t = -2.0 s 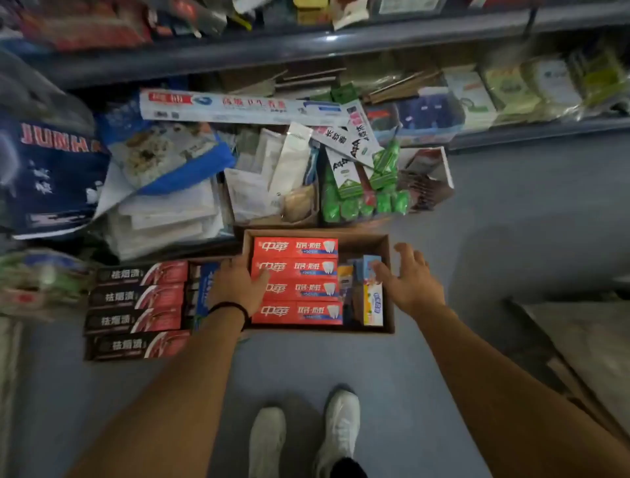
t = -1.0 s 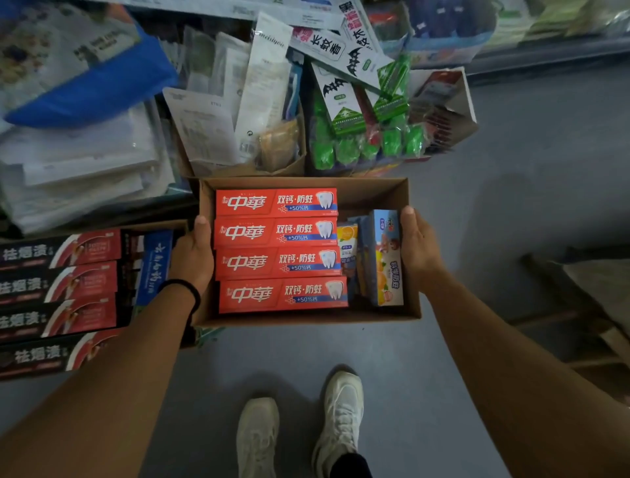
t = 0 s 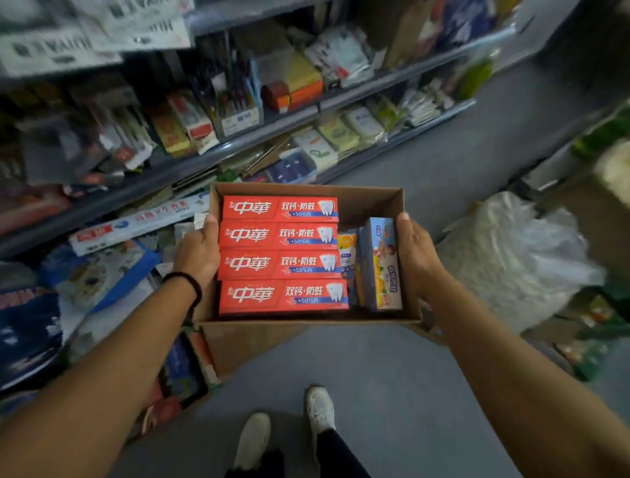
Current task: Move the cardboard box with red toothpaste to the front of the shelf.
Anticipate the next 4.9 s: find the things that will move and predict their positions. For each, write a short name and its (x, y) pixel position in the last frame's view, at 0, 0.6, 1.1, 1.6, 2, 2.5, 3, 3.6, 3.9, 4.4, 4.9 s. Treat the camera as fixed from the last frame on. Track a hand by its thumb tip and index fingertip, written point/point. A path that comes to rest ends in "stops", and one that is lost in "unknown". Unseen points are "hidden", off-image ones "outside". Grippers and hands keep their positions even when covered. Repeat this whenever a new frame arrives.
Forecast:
cardboard box of red toothpaste: (307, 256) (590, 442) outside hidden hidden hidden hidden hidden hidden hidden hidden
left hand: (212, 209)/(227, 242) (499, 232)/(451, 258) outside unknown
right hand: (401, 213)/(384, 230) outside unknown

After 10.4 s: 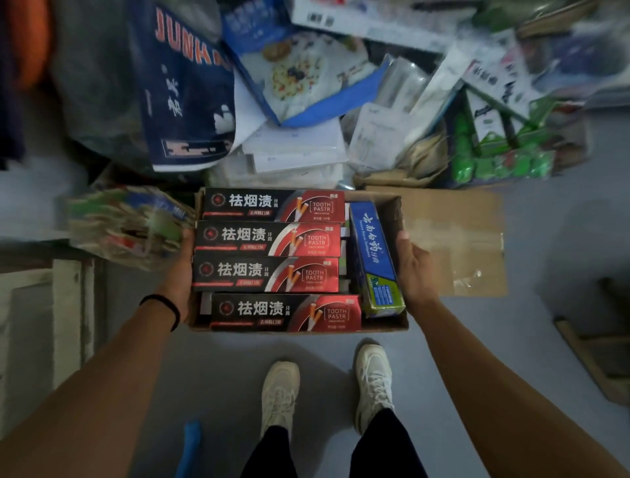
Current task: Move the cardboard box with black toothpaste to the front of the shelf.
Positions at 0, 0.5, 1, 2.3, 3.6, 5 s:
cardboard box of black toothpaste: (298, 260) outside hidden hidden hidden hidden
left hand: (195, 228)/(231, 251) outside/(550, 9) unknown
right hand: (403, 231)/(384, 258) outside unknown

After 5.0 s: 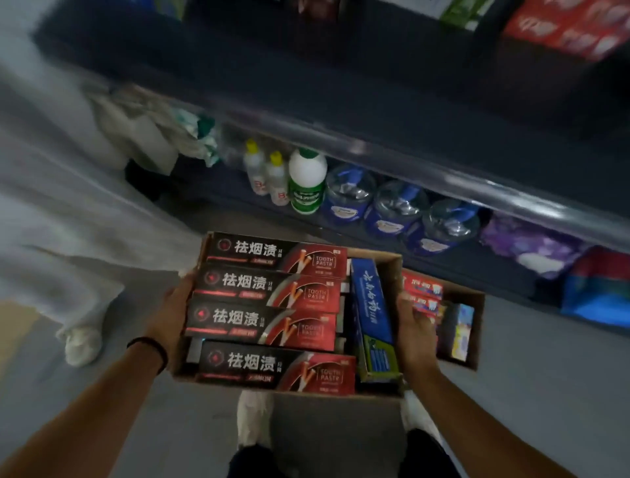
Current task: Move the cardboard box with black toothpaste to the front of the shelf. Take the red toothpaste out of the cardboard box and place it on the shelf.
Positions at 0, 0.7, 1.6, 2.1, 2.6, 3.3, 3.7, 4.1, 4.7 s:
cardboard box of black toothpaste: (293, 315) (291, 270) (297, 274) stops
red toothpaste carton: hidden (405, 316) (405, 316) (405, 316) (405, 316) (405, 316) (403, 315) (403, 314) (411, 290)
left hand: (206, 277)/(220, 301) (248, 238)/(259, 255) (262, 240)/(263, 245) (382, 297)/(383, 274) (415, 307)/(420, 285) (406, 324)/(416, 309) (398, 320)/(411, 303) (399, 315)/(413, 302) (417, 296)/(428, 281)
right hand: (400, 294)/(383, 312) (356, 270)/(343, 282) (358, 265)/(351, 275) (394, 297)/(401, 279) (439, 307)/(447, 289) (433, 317)/(435, 292) (438, 320)/(437, 296) (440, 318)/(441, 293) (447, 315)/(449, 296)

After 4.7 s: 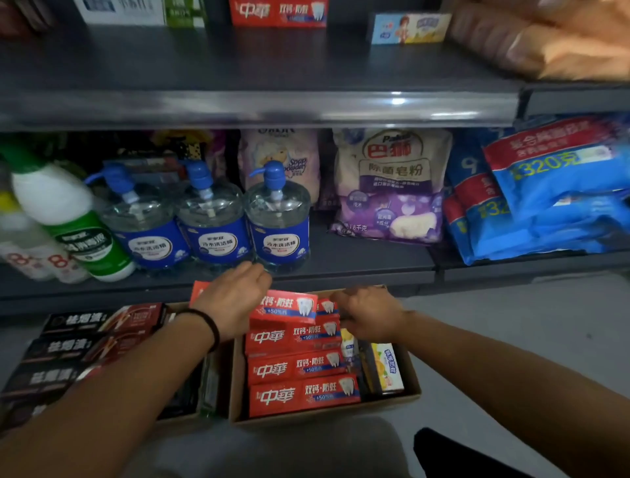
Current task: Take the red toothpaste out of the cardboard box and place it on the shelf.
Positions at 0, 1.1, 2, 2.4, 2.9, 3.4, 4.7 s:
red toothpaste carton: (256, 303) (237, 299) (208, 221) (124, 72) outside (152, 22) (194, 22)
red toothpaste carton: (293, 335) (292, 340) (329, 271) (340, 134) outside (280, 15) outside
left hand: (270, 308)/(276, 281) (240, 304)/(247, 283) (198, 240)/(208, 208) (130, 102)/(133, 42) (123, 24)/outside (150, 39)/outside (192, 37)/(195, 2)
right hand: (332, 322)/(328, 297) (315, 352)/(308, 324) (377, 293)/(375, 262) (410, 168)/(411, 125) (339, 39)/outside (330, 59)/(320, 4) (304, 10)/outside

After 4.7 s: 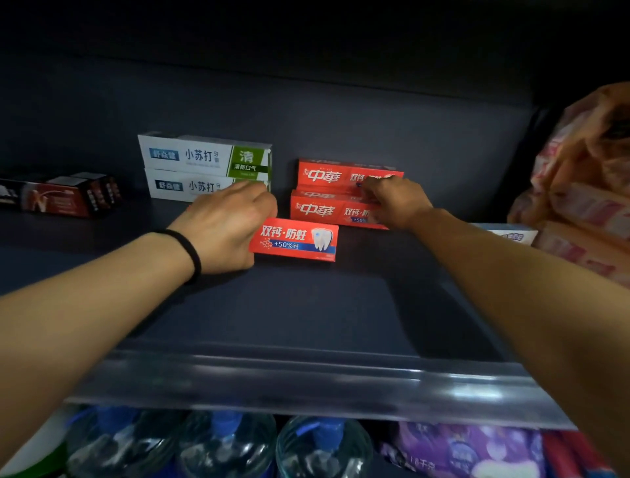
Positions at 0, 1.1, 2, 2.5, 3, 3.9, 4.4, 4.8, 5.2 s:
red toothpaste carton: (264, 238) (286, 229) (353, 239) (360, 232) (349, 218) (355, 220) (355, 220) (355, 220) hidden
red toothpaste carton: (342, 211) (358, 209) (358, 209) (358, 209) (358, 209) (358, 209) (358, 209) (358, 209) hidden
left hand: (258, 250)/(269, 218) (275, 239)/(290, 208) (287, 236)/(290, 198) (307, 222)/(309, 207) (304, 208)/(306, 192) (332, 218)/(340, 195) (393, 459)/(399, 354) outside outside
right hand: (374, 211)/(366, 190) (380, 214)/(362, 191) (422, 246)/(411, 221) (413, 240)/(414, 214) (398, 221)/(396, 205) (413, 218)/(405, 193) (496, 421)/(473, 333) outside outside

